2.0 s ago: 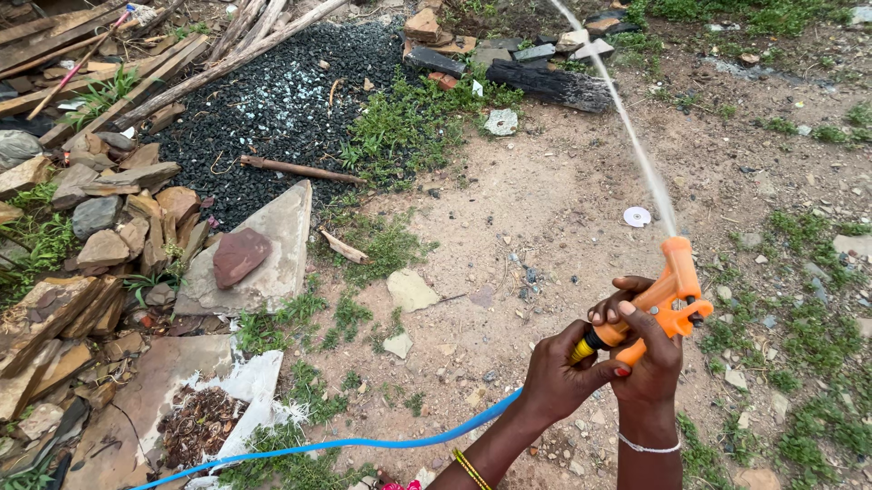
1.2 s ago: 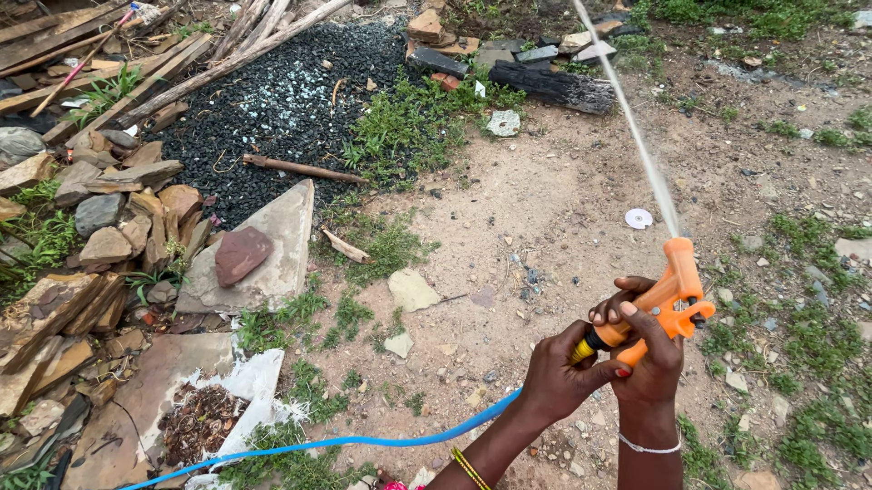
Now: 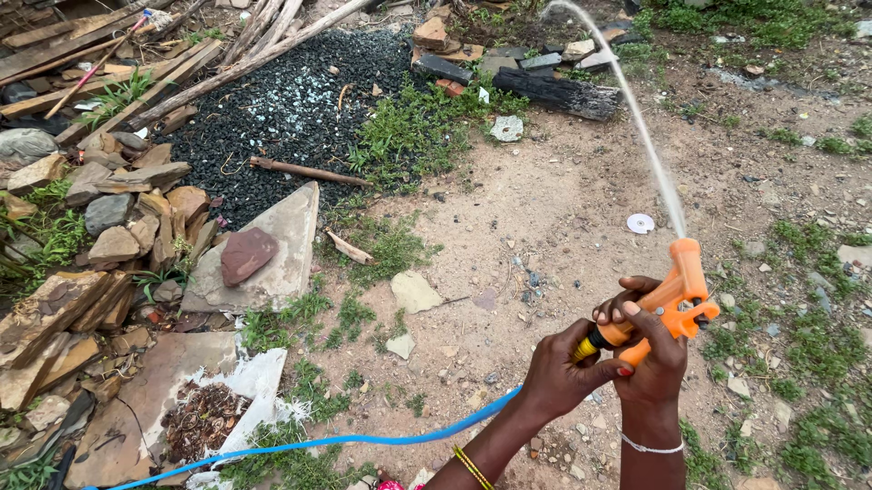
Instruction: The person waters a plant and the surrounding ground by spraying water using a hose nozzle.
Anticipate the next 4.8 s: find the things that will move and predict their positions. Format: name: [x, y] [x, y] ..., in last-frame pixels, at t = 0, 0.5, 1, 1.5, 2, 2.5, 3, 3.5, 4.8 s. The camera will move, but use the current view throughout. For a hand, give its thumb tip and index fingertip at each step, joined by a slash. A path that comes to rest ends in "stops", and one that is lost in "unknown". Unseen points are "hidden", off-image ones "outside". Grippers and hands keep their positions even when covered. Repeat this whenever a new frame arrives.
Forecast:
orange spray nozzle: [666, 301] [680, 289] [674, 290] [664, 293] [655, 301] [677, 303] [671, 305] [696, 310] [681, 306]
blue garden hose: [335, 440] [323, 429] [323, 437] [323, 434] [328, 443] [324, 441] [310, 450] [315, 434] [314, 440]
left hand: [627, 371]/[601, 347] [634, 371]/[597, 331] [631, 372]/[595, 340] [626, 374]/[594, 345] [623, 372]/[598, 351] [635, 380]/[606, 349] [634, 379]/[609, 354] [651, 387]/[616, 348] [642, 386]/[609, 353]
right hand: [631, 310]/[627, 283] [642, 305]/[635, 273] [636, 307]/[632, 274] [628, 310]/[622, 279] [621, 311]/[619, 285] [641, 316]/[639, 288] [636, 318]/[633, 290] [662, 325]/[654, 296] [645, 320]/[641, 291]

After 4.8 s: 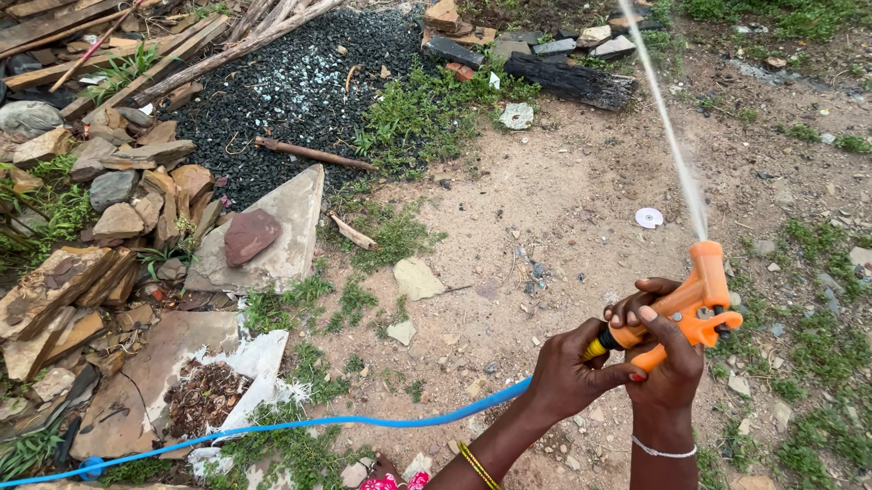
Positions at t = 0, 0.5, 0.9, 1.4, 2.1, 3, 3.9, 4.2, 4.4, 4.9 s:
orange spray nozzle: [685, 302] [678, 300] [676, 300] [682, 304] [682, 303] [680, 304] [682, 304] [678, 304] [676, 307] [648, 302]
blue garden hose: [313, 421] [313, 425] [314, 427] [315, 426] [313, 422] [313, 421] [315, 416] [316, 420] [324, 413] [351, 412]
left hand: [641, 381]/[610, 346] [639, 381]/[606, 351] [641, 379]/[604, 354] [639, 379]/[607, 348] [639, 379]/[607, 347] [638, 379]/[606, 349] [637, 380]/[606, 345] [634, 378]/[603, 347] [633, 378]/[602, 344] [603, 374]/[584, 339]
right hand: [649, 315]/[645, 286] [645, 315]/[635, 287] [645, 315]/[633, 287] [648, 317]/[642, 287] [647, 314]/[643, 286] [645, 316]/[642, 287] [645, 318]/[642, 287] [640, 315]/[636, 286] [640, 320]/[644, 283] [613, 313]/[612, 286]

